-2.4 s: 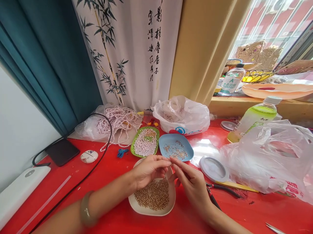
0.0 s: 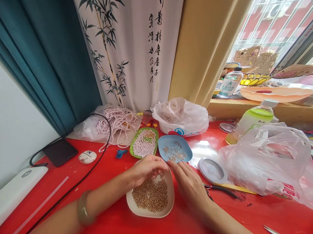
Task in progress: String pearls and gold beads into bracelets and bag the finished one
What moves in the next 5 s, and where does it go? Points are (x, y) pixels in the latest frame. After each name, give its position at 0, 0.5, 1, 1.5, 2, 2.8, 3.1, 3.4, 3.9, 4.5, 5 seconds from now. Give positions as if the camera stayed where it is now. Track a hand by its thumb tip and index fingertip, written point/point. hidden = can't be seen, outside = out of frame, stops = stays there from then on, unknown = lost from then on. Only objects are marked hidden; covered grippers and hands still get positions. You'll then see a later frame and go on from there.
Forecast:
right hand: (176, 171)/(167, 165) (174, 170)/(168, 168) (172, 172)/(167, 170) (171, 172)/(166, 170) (172, 174)/(171, 183) (171, 174)/(171, 185) (171, 174)/(171, 185) (172, 174)/(172, 185) stops

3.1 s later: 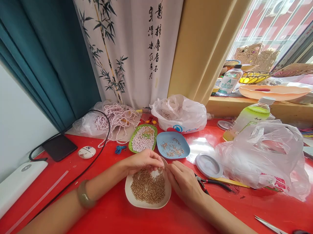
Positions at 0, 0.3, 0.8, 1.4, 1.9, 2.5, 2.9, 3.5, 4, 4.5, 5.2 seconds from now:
left hand: (164, 167)/(163, 169) (164, 164)/(165, 169) (164, 166)/(165, 167) (164, 165)/(165, 166) (164, 166)/(166, 165) (163, 165)/(167, 165) (161, 163)/(164, 166) (164, 165)/(163, 168) (163, 163)/(165, 167) (163, 163)/(165, 167) (165, 169)/(170, 169)
right hand: (169, 168)/(169, 179) (170, 168)/(170, 178) (169, 168)/(170, 178) (169, 168)/(168, 177) (170, 168)/(169, 176) (170, 167)/(168, 174) (169, 166)/(165, 164) (170, 166)/(166, 165) (172, 167)/(168, 170) (169, 167)/(166, 166) (168, 169)/(165, 170)

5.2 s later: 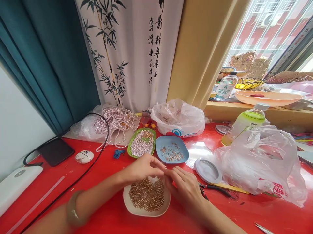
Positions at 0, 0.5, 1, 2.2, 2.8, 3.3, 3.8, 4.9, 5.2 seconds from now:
black-handled cutting pliers: (205, 189) (205, 189) (205, 189) (205, 189) (200, 185) (194, 181) (197, 171) (194, 172) (187, 171)
thin beaded wire piece: (164, 172) (163, 173) (162, 176) (172, 177) (170, 175) (174, 178) (173, 181) (170, 171) (168, 167)
left hand: (164, 174)/(169, 174) (160, 177)/(163, 180) (161, 178)/(162, 180) (173, 178)/(171, 180) (170, 175)/(170, 174) (173, 181)/(173, 180) (173, 184)/(173, 180) (171, 173)/(170, 171) (169, 171)/(168, 168)
right hand: (167, 174)/(164, 175) (166, 176)/(164, 178) (173, 169)/(169, 167) (216, 221)/(214, 193) unknown

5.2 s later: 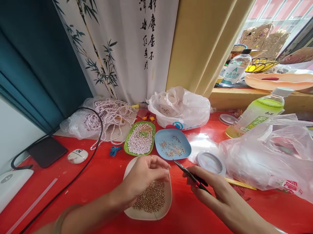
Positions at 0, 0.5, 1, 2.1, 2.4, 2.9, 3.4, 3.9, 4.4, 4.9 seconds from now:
black-handled cutting pliers: (192, 177) (190, 180) (191, 182) (192, 181) (197, 182) (186, 233) outside (254, 170) (266, 160) (269, 162)
thin beaded wire piece: (169, 168) (168, 166) (168, 165) (170, 166) (169, 164) (170, 162) (167, 161) (166, 165) (170, 169) (168, 168)
left hand: (170, 173)/(169, 168) (168, 169)/(168, 164) (168, 169)/(168, 164) (168, 171)/(169, 166) (168, 168)/(169, 162) (171, 165)/(168, 159) (168, 161)/(165, 158) (169, 165)/(165, 164) (168, 170)/(168, 171) (167, 172)/(166, 174)
right hand: (192, 184)/(186, 185) (194, 189)/(185, 189) (194, 189)/(183, 190) (197, 191)/(190, 195) (206, 192)/(192, 188) outside/(170, 233) outside (242, 184)/(251, 181) (253, 177)/(265, 172) (249, 175)/(267, 174)

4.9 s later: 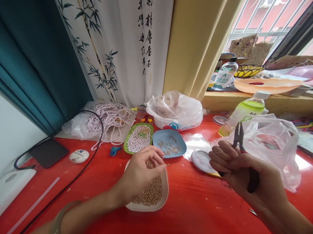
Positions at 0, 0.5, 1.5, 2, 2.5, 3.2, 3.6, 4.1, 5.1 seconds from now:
black-handled cutting pliers: (239, 148) (239, 149) (235, 154) (241, 149) (207, 191) outside (198, 233) stops
translucent plastic bag with red print: (265, 143) (265, 143) (265, 143) (265, 143) (265, 143) (265, 143) (265, 143) (271, 148) outside
thin beaded wire piece: (164, 162) (167, 167) (157, 153) (161, 159) (184, 168) (191, 159) (195, 155) (193, 156) (189, 151)
left hand: (163, 166)/(162, 168) (166, 169)/(168, 170) (157, 152)/(158, 153) (158, 160)/(164, 158) (200, 201)/(201, 178) (194, 160)/(190, 162) (200, 155)/(195, 158) (195, 155)/(192, 156) (190, 151)/(187, 153)
right hand: (229, 163)/(243, 162) (230, 163)/(243, 163) (227, 170)/(240, 169) (231, 161)/(244, 162) (215, 214)/(209, 203) outside/(186, 225) (264, 206)/(246, 198) (246, 166)/(249, 165) (311, 210)/outside

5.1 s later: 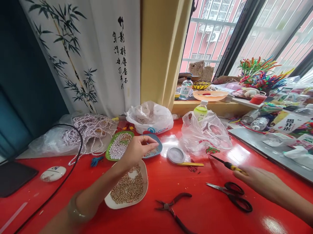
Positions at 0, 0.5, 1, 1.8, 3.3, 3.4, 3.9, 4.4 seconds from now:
yellow and black needle-nose pliers: (232, 167) (213, 165) (183, 161) (190, 146) (191, 145) (191, 145) (190, 145) (189, 144)
thin beaded wire piece: (158, 144) (158, 145) (160, 151) (160, 154) (161, 155) (160, 155) (161, 155) (163, 156)
left hand: (158, 144)/(157, 146) (159, 145)/(158, 146) (160, 151)/(159, 152) (161, 153)/(159, 153) (161, 155)/(158, 155) (161, 155)/(158, 155) (161, 155)/(158, 154) (165, 157)/(164, 155)

